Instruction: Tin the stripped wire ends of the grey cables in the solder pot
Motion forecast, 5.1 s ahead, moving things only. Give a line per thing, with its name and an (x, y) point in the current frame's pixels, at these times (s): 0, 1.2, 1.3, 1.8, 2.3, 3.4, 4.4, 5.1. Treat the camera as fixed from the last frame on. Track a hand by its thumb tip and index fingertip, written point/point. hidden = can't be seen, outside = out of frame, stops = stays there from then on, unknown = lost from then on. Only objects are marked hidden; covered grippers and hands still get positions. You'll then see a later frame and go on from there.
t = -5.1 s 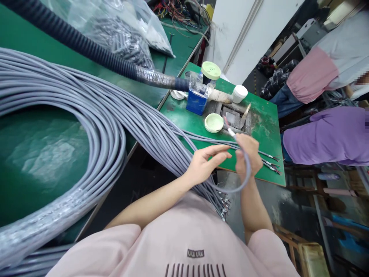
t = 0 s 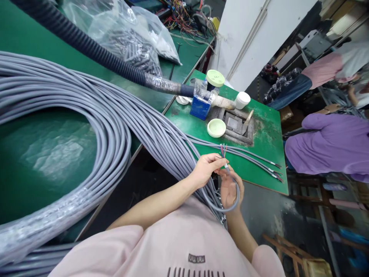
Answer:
grey cable with stripped wire ends: (237, 200) (234, 201) (234, 201) (230, 204) (226, 208) (231, 198) (241, 154) (250, 197)
left hand: (227, 159)/(226, 163) (229, 160)/(220, 167) (229, 160)/(220, 167) (233, 168)/(223, 174) (232, 169)/(231, 169) (231, 163)/(226, 165) (216, 151)/(217, 152) (216, 151)/(218, 152)
right hand: (231, 183)/(229, 174) (231, 178)/(227, 172) (231, 178)/(226, 172) (235, 175)/(231, 164) (228, 182)/(231, 163) (229, 167)/(229, 162) (239, 125)/(238, 126) (280, 187)/(274, 195)

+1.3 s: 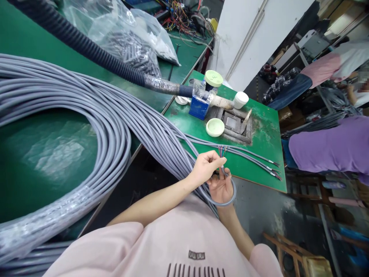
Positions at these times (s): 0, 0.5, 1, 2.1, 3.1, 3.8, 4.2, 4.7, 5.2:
grey cable with stripped wire ends: (233, 199) (229, 201) (225, 205) (229, 196) (240, 153) (249, 195) (230, 193) stops
wooden-handled metal scraper: (246, 120) (246, 120) (246, 120) (246, 120) (246, 120) (246, 120) (246, 120) (247, 120) (254, 118)
left hand: (227, 158)/(219, 166) (231, 166)/(222, 172) (230, 167)/(230, 167) (229, 161)/(224, 163) (215, 150)/(216, 150) (214, 150)/(216, 150) (216, 151)/(217, 151) stops
right hand: (230, 176)/(225, 170) (233, 174)/(229, 162) (227, 180)/(230, 162) (228, 165)/(227, 160) (237, 124)/(237, 125) (278, 185)/(273, 193) (272, 142)/(269, 146) (249, 114)/(251, 115) (260, 109)/(259, 109)

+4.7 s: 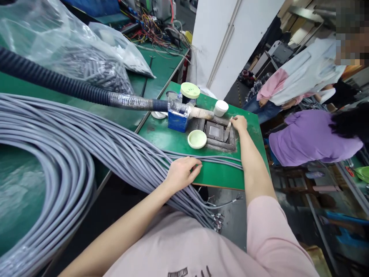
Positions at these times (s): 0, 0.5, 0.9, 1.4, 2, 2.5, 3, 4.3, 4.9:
wooden-handled metal scraper: (228, 128) (233, 126) (224, 126) (215, 126) (213, 126) (215, 126) (217, 128) (217, 122) (218, 124)
right hand: (231, 120)/(232, 121) (240, 115)/(238, 116) (232, 118)/(233, 120) (221, 120)/(224, 123) (219, 121)/(221, 123) (220, 122)/(222, 124) (221, 123)/(223, 124) (218, 117)/(220, 118) (220, 117)/(222, 119)

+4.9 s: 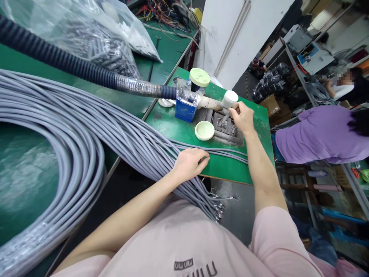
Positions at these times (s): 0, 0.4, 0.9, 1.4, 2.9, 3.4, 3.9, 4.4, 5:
grey cable with stripped wire ends: (233, 152) (233, 152) (233, 152) (233, 152) (233, 152) (233, 152) (233, 152) (233, 152) (243, 155)
wooden-handled metal scraper: (228, 115) (229, 118) (228, 115) (230, 117) (231, 119) (235, 121) (241, 124) (236, 122) (236, 122)
left hand: (208, 158)/(208, 158) (208, 158)/(208, 159) (208, 158)/(208, 158) (208, 159)/(208, 159) (208, 159)/(208, 159) (208, 159)/(208, 158) (209, 158)/(209, 159) (207, 158)/(208, 157) (206, 153)/(206, 150)
right hand: (231, 109)/(232, 111) (231, 110)/(233, 111) (229, 108)/(231, 110) (228, 111)/(230, 112) (230, 113)/(232, 113) (235, 113)/(237, 113) (244, 114)/(246, 116) (250, 127)/(250, 124) (219, 209)/(214, 204)

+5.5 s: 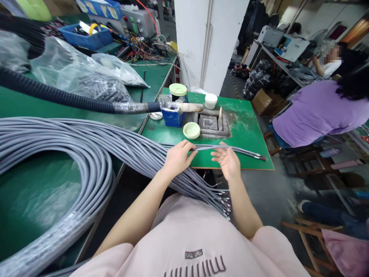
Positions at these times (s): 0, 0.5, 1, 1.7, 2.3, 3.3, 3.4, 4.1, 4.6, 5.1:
grey cable with stripped wire ends: (216, 147) (223, 168) (223, 172) (224, 169) (222, 168) (220, 166) (219, 166) (227, 183) (229, 178) (227, 149)
left hand: (197, 151)/(196, 149) (210, 156)/(212, 154) (214, 153)/(214, 159) (205, 146)/(206, 148) (211, 146)/(209, 147) (211, 148)/(210, 145) (211, 147)/(210, 144) (220, 160)/(221, 161) (203, 146)/(202, 150) (193, 150)/(194, 150)
right hand: (227, 149)/(221, 145) (214, 167)/(209, 169) (216, 163)/(211, 169) (217, 161)/(212, 167) (215, 161)/(210, 166) (213, 161)/(210, 166) (213, 161)/(210, 166) (222, 153)/(219, 157) (209, 148)/(212, 153) (195, 125)/(198, 128)

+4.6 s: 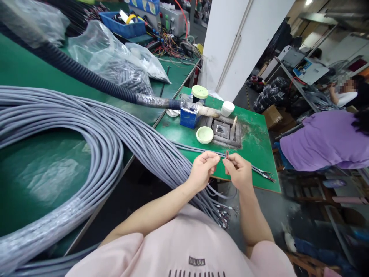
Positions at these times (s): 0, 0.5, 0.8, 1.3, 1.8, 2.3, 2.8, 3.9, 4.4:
grey cable with stripped wire ends: (235, 193) (233, 160) (231, 158) (237, 154) (240, 153) (240, 152) (240, 152) (232, 186) (231, 189)
left hand: (219, 157)/(216, 160) (204, 156)/(205, 156) (204, 156)/(205, 157) (204, 156)/(205, 157) (204, 156)/(205, 157) (204, 156)/(205, 157) (204, 156)/(205, 158) (217, 151)/(217, 152) (222, 157)/(223, 152)
right hand: (224, 160)/(225, 165) (209, 131)/(212, 135) (206, 131)/(208, 134) (214, 127)/(216, 130) (228, 128)/(230, 132) (227, 129)/(229, 132) (227, 129)/(229, 132) (222, 152)/(220, 154) (230, 165)/(232, 154)

